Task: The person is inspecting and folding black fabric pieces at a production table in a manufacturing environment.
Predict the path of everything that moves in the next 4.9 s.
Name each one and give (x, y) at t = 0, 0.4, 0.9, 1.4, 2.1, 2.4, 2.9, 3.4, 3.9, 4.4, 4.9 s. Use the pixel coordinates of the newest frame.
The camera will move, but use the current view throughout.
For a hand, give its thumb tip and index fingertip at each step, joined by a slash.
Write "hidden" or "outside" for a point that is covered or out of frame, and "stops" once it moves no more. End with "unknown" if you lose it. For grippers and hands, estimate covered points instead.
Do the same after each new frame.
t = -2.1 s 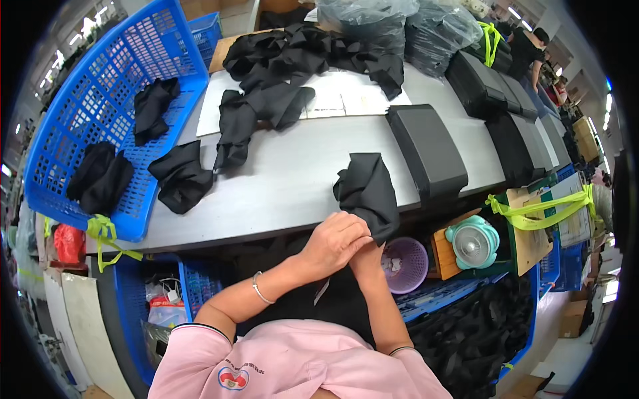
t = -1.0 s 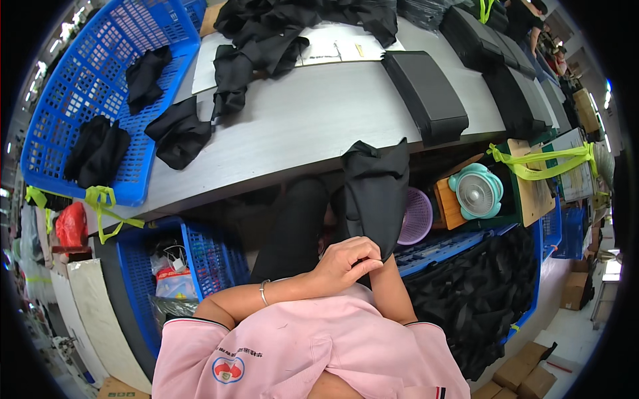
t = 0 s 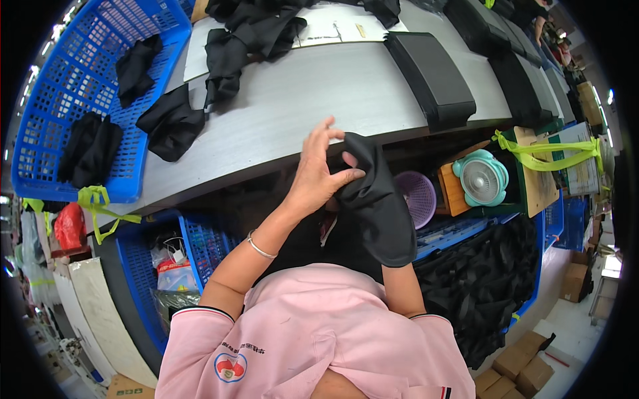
black fabric pouch: (377, 199) (394, 166) (324, 149) (319, 180) (345, 218) (339, 244) (303, 193) (299, 199) (288, 208) (304, 201) (284, 186)
left hand: (355, 173)/(349, 145) (386, 235)/(387, 202) (299, 106)/(309, 117) (314, 145)/(317, 147) (328, 198)/(345, 197) (343, 241)/(351, 233) (322, 219)/(322, 193) (328, 182)/(315, 136) (319, 213)/(312, 185) (336, 204)/(336, 175) (299, 181)/(304, 161)
right hand: (367, 206)/(359, 190) (372, 165)/(369, 155) (307, 210)/(306, 179) (349, 190)/(376, 155) (342, 170)/(336, 171) (272, 226)/(280, 229) (303, 222)/(295, 220) (306, 249)/(297, 245) (332, 194)/(336, 194) (383, 151)/(373, 144) (344, 219)/(345, 212)

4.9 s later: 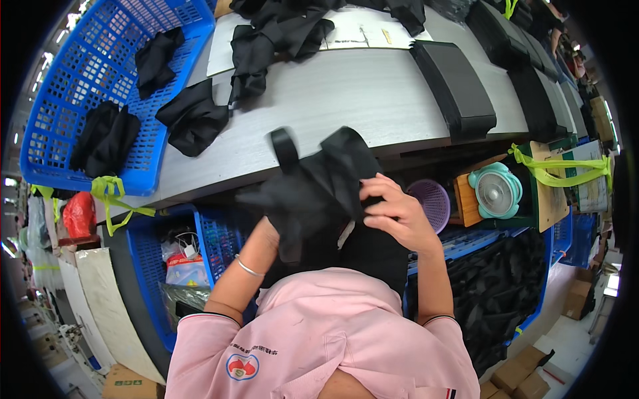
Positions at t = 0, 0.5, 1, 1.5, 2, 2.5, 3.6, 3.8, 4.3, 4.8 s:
black fabric pouch: (315, 190) (334, 105) (346, 103) (341, 99) (330, 93) (336, 93) (336, 93) (336, 93) (352, 94) (388, 131)
flat black stiffener panel: (456, 81) (456, 81) (456, 81) (456, 81) (456, 81) (456, 81) (329, 180) (355, 190) (362, 193) hidden
left hand: (325, 185)/(330, 165) (319, 171)/(328, 165) (325, 118)/(334, 116) (338, 136)/(334, 126) (310, 125)/(299, 104) (310, 131)/(285, 103) (344, 182)/(349, 167) (352, 192)/(350, 172) (342, 145)/(355, 133) (355, 218)/(352, 170)
right hand: (369, 226)/(370, 219) (399, 86)/(398, 78) (354, 132)/(357, 127) (369, 131)/(371, 118) (356, 134)/(368, 119) (453, 96)/(467, 89) (368, 213)/(382, 199) (367, 227)/(375, 199) (370, 192)/(370, 170) (396, 156)/(390, 141)

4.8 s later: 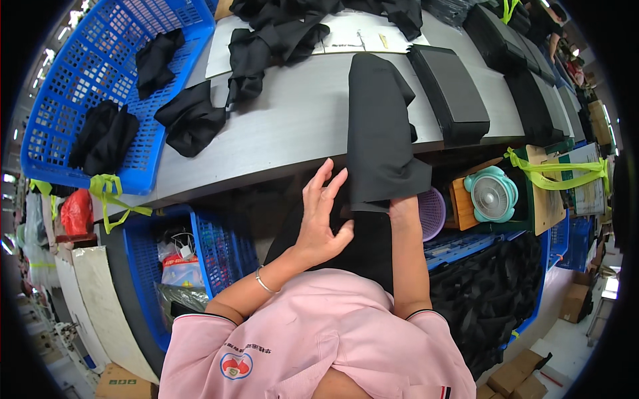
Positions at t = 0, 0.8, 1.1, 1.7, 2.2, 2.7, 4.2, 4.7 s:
black fabric pouch: (382, 135) (370, 150) (363, 148) (358, 129) (354, 108) (344, 128) (351, 213) (367, 230)
left hand: (349, 220)/(346, 172) (357, 215)/(370, 174) (355, 214)/(368, 175) (303, 180)/(310, 162) (341, 193)/(340, 211) (314, 186)/(294, 169) (321, 202)/(328, 195) (330, 202)/(337, 190)
right hand: (390, 159)/(385, 145) (388, 184)/(371, 165) (384, 183)/(369, 165) (359, 169)/(358, 158) (332, 185)/(332, 165) (324, 185)/(324, 177) (373, 206)/(371, 199) (383, 220)/(395, 221)

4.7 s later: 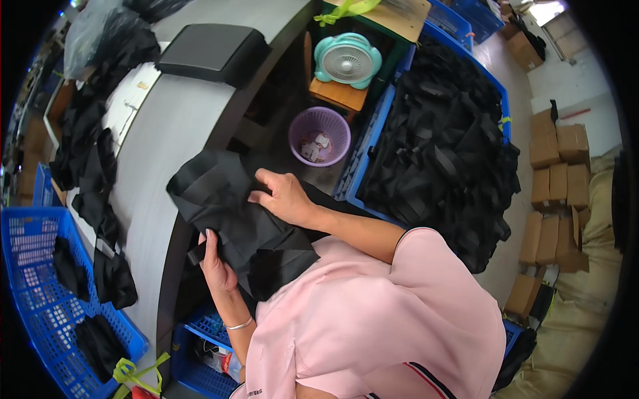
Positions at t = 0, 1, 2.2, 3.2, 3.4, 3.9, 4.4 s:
black fabric pouch: (115, 279) (115, 279) (208, 218) (274, 205) (262, 190) (263, 197) (247, 145)
left hand: (209, 231)/(209, 215) (165, 274)/(157, 273) (254, 241)/(244, 229) (167, 203)/(173, 199) (184, 210)/(187, 200) (186, 203)/(192, 206) (256, 217)/(248, 212)
right hand: (252, 196)/(261, 184) (485, 145)/(495, 139) (209, 227)/(200, 223) (213, 228)/(190, 194) (198, 179)/(193, 152) (181, 202)/(177, 181) (227, 155)/(220, 141)

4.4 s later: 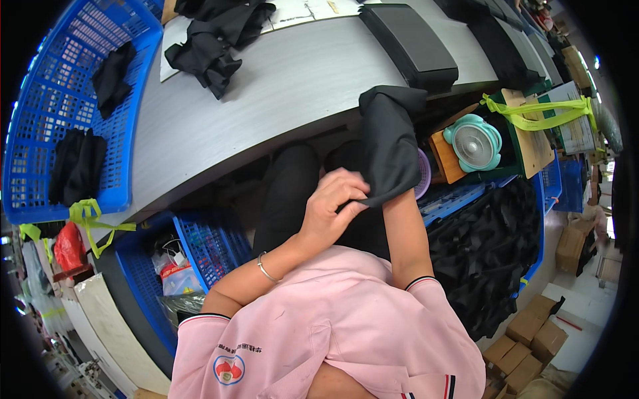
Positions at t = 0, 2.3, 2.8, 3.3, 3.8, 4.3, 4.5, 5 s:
black fabric pouch: (389, 145) (325, 234) (277, 196) (271, 200) (285, 168) (288, 180) (291, 183) (291, 191)
left hand: (364, 207)/(362, 198) (344, 188)/(343, 182) (313, 161)/(292, 118) (319, 168)/(314, 136) (314, 183)/(321, 158) (292, 193)/(291, 177) (288, 196)/(287, 180) (292, 202)/(296, 191)
right hand: (367, 135)/(371, 120) (300, 236)/(294, 232) (333, 152)/(336, 137) (333, 168)/(325, 159) (342, 126)/(339, 103) (318, 189)/(315, 179) (322, 193)/(324, 188) (334, 188)/(324, 169)

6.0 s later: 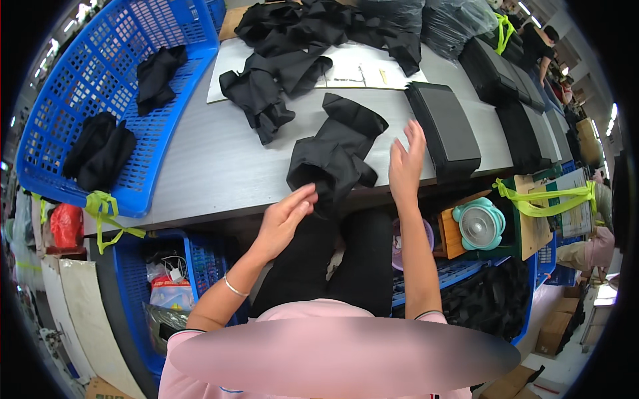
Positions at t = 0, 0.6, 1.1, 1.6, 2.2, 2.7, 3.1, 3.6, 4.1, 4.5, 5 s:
black fabric pouch: (335, 155) (335, 162) (335, 155) (340, 138) (339, 138) (349, 136) (349, 136) (349, 136) (349, 136) (369, 141) (391, 182)
flat black stiffener panel: (446, 124) (446, 124) (446, 124) (446, 124) (446, 124) (457, 126) (349, 186) (331, 239) (367, 232) hidden hidden
left hand: (306, 200)/(312, 189) (309, 167)/(321, 160) (317, 166)/(318, 159) (302, 156)/(300, 153) (308, 173)/(297, 154) (319, 201)/(318, 184) (338, 244)/(340, 185) (338, 236)/(337, 210) (333, 206)/(321, 184) (359, 215)/(369, 211) (360, 260)/(361, 216)
right hand: (399, 142)/(402, 128) (351, 186)/(350, 172) (367, 182)/(359, 173) (382, 174)/(383, 176) (384, 176)/(394, 162) (457, 138)/(460, 136) (373, 248)/(378, 245) (360, 271)/(368, 255) (375, 259)/(384, 238) (365, 232)/(368, 214) (395, 210)/(390, 194)

